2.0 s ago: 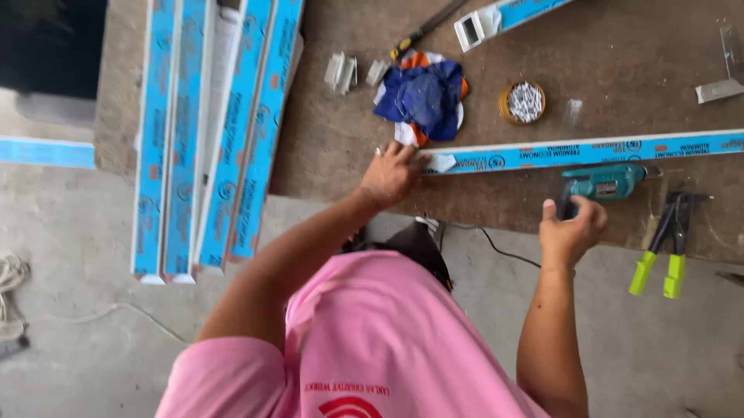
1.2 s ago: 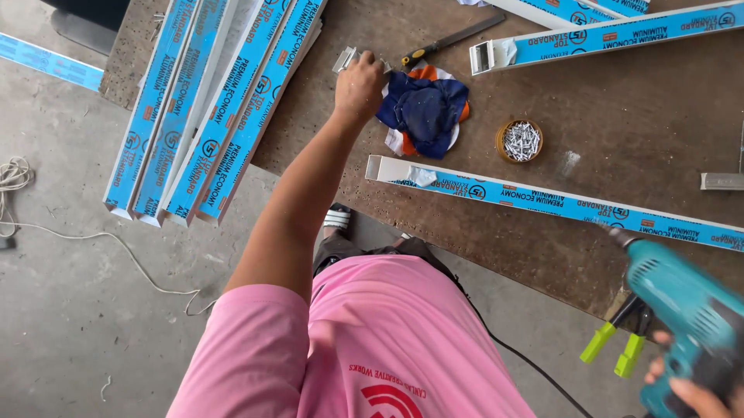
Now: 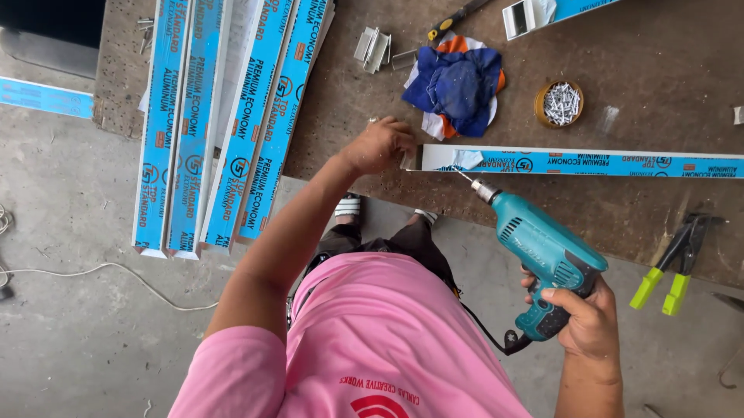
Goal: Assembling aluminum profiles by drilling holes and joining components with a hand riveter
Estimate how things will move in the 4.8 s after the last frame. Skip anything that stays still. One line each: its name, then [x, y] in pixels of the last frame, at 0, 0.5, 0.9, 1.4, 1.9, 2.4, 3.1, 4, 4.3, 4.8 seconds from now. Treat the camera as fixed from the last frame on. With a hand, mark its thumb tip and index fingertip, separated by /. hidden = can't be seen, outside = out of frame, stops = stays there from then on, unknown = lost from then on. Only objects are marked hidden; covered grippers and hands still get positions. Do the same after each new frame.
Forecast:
teal electric drill: [546, 250] [543, 241] [506, 229] [492, 207] [487, 203] [484, 200] [472, 201] [461, 181] stops
aluminum profile with blue film: [587, 163] [584, 163] [581, 166] [580, 169] [584, 170] [583, 171] [589, 171] [600, 174] stops
left hand: [398, 149]/[408, 160] [408, 177]/[417, 139] [414, 179]/[414, 144] stops
right hand: [546, 291]/[546, 257] [544, 288]/[546, 250] [516, 276]/[523, 226] [515, 253]/[515, 198] [513, 251]/[512, 196] [513, 250]/[510, 194] [506, 256]/[499, 191] [525, 229]/[484, 165] [527, 224]/[485, 162] [530, 231]/[483, 167]

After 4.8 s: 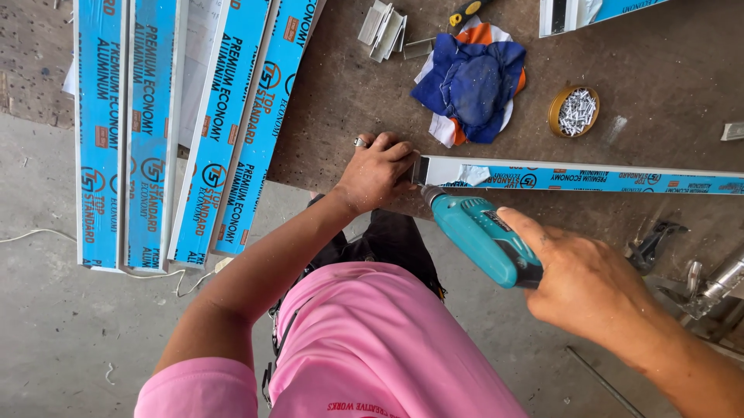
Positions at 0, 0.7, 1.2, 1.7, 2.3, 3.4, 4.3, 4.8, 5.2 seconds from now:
teal electric drill: [482, 238] [490, 233] [503, 221] [657, 321] [598, 228] stops
hand riveter with green handles: [649, 245] [649, 245] [649, 245] [649, 245] [649, 245] [649, 245] [661, 266] [660, 291] [528, 315]
aluminum profile with blue film: [587, 179] [593, 181] [594, 185] [614, 192] [598, 188] [590, 186] [645, 193] [631, 195] [654, 219]
left hand: [415, 187]/[415, 153] [415, 187]/[416, 155] [415, 188]/[416, 153] [409, 190]/[412, 155] [407, 189]/[412, 158] [407, 190]/[417, 166] [420, 189]/[416, 172] [422, 197]/[416, 186] [470, 215]/[462, 214]
right hand: [546, 289]/[502, 209] [553, 281]/[505, 204] [558, 272]/[525, 199] [629, 356]/[657, 309] [503, 208]/[534, 193] [424, 189]/[425, 178] [630, 249]/[675, 268] [665, 278]/[653, 279] [485, 312]/[484, 293]

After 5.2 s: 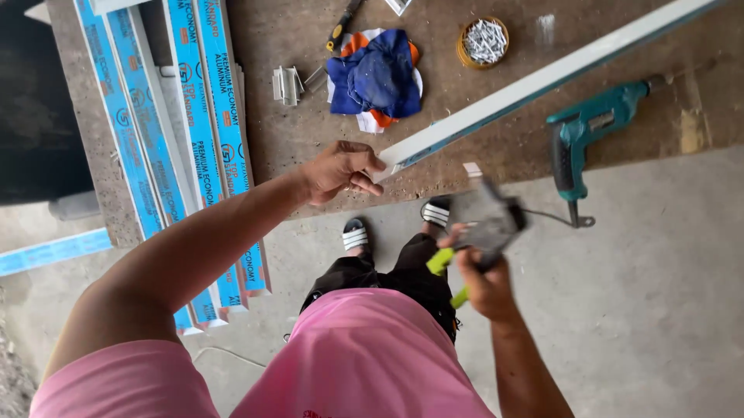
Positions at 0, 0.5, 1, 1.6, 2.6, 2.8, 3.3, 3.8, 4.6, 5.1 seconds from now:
hand riveter with green handles: [482, 230] [424, 243] [423, 235] [422, 227] [432, 254] [426, 243] [427, 249] [434, 251] [421, 224] [559, 260]
aluminum profile with blue film: [552, 74] [545, 98] [549, 90] [553, 84] [559, 96] [564, 94] [570, 91] [572, 90] [580, 67] [597, 52]
left hand: [383, 168]/[381, 172] [396, 163]/[396, 168] [394, 160]/[396, 165] [394, 162]/[394, 169] [402, 175]/[400, 178] [404, 174]/[404, 178] [405, 172]/[403, 179] [404, 171]/[399, 180] [401, 158]/[399, 167] [365, 170]/[371, 152]
right hand: [462, 252]/[455, 235] [398, 252]/[395, 240] [399, 247]/[395, 239] [395, 244]/[398, 233] [415, 264]/[426, 269] [404, 245]/[409, 253] [414, 257]/[426, 229] [423, 267]/[439, 253] [407, 231]/[413, 239] [523, 264]/[525, 253]

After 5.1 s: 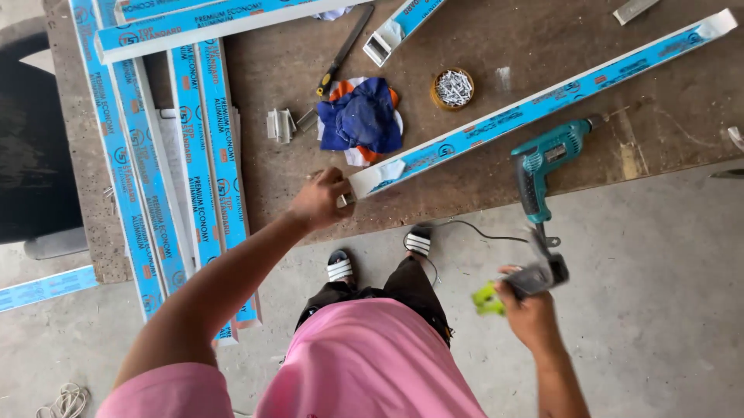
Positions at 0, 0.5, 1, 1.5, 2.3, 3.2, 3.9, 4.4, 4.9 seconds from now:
hand riveter with green handles: [529, 279] [614, 264] [568, 203] [563, 182] [622, 160] [585, 110] [635, 137] stops
aluminum profile with blue film: [541, 104] [545, 104] [545, 104] [545, 104] [545, 104] [545, 104] [537, 112] [528, 82] [523, 107]
blue, orange and white cloth: [360, 120] [360, 120] [360, 120] [360, 120] [360, 120] [360, 120] [360, 120] [355, 102] [393, 277]
left hand: [351, 205]/[356, 188] [448, 100]/[459, 98] [482, 77]/[480, 62] [610, 93]/[607, 94] [600, 111]/[613, 108] [572, 144]/[545, 140] [413, 176]/[409, 156] [427, 129]/[425, 105] [404, 172]/[400, 153]
right hand: [499, 286]/[500, 275] [606, 277]/[621, 288] [602, 184]/[568, 192] [600, 163]/[567, 175] [616, 173]/[632, 145] [587, 125]/[562, 108] [538, 151]/[541, 144] [392, 165]/[402, 140] [414, 266]/[393, 249]

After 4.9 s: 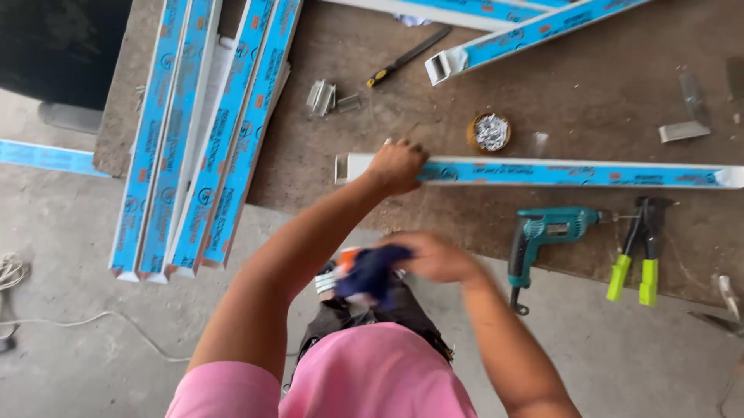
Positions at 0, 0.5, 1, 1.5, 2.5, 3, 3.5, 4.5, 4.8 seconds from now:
teal electric drill: [549, 229] [549, 229] [570, 249] [373, 197] [348, 176] [343, 171] [317, 151] [332, 159] [332, 162]
aluminum profile with blue film: [546, 173] [548, 183] [511, 180] [495, 177] [507, 175] [507, 174] [521, 169] [539, 166] [541, 168]
blue, orange and white cloth: [366, 274] [427, 123] stops
left hand: [416, 184]/[420, 166] [356, 206]/[343, 163] [352, 209]/[349, 176] [349, 206]/[347, 177] [350, 207]/[348, 180] stops
right hand: [390, 270]/[377, 246] [500, 233]/[575, 219] [549, 276]/[595, 260] [420, 245]/[415, 193] [387, 214]/[384, 171] [391, 206]/[383, 164] [374, 179]/[362, 145] [393, 186]/[367, 150] [392, 186]/[364, 151]

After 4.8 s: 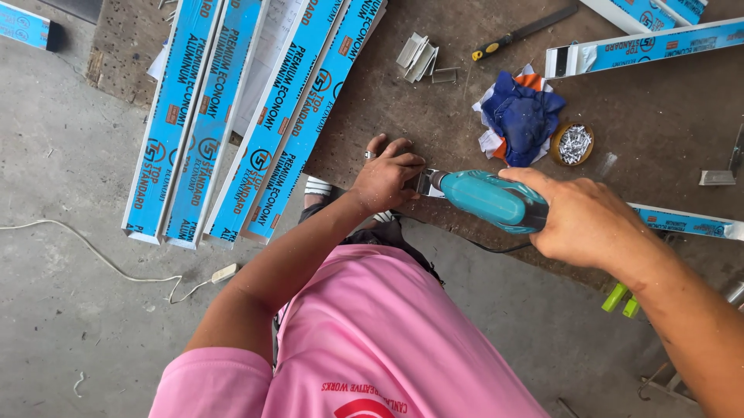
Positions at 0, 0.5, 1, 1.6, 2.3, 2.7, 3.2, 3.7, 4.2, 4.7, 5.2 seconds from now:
teal electric drill: [493, 201] [494, 201] [488, 197] [727, 331] [619, 243] [611, 240] stops
hand riveter with green handles: [624, 295] [624, 295] [624, 295] [624, 295] [624, 295] [654, 278] [546, 258] [512, 222] [505, 221] [507, 231] [502, 243]
aluminum profile with blue film: [639, 216] [646, 218] [632, 215] [601, 208] [674, 191] [710, 204] outside outside outside outside outside
left hand: [415, 199]/[424, 167] [416, 199]/[424, 166] [417, 198]/[425, 165] [418, 196]/[423, 164] [510, 133]/[507, 103] [533, 122]/[520, 121] [609, 122]/[563, 124] [633, 143]/[576, 144] [626, 168]/[574, 163] [608, 165]/[561, 156] [602, 179]/[554, 170]
right hand: [542, 236]/[502, 175] [544, 235]/[502, 173] [539, 233]/[498, 169] [689, 385]/[689, 318] [592, 245]/[622, 231] [647, 266]/[642, 277] [518, 268]/[511, 251] [483, 227]/[484, 212] [469, 210]/[466, 218] [483, 232]/[475, 233] [480, 256]/[507, 232]

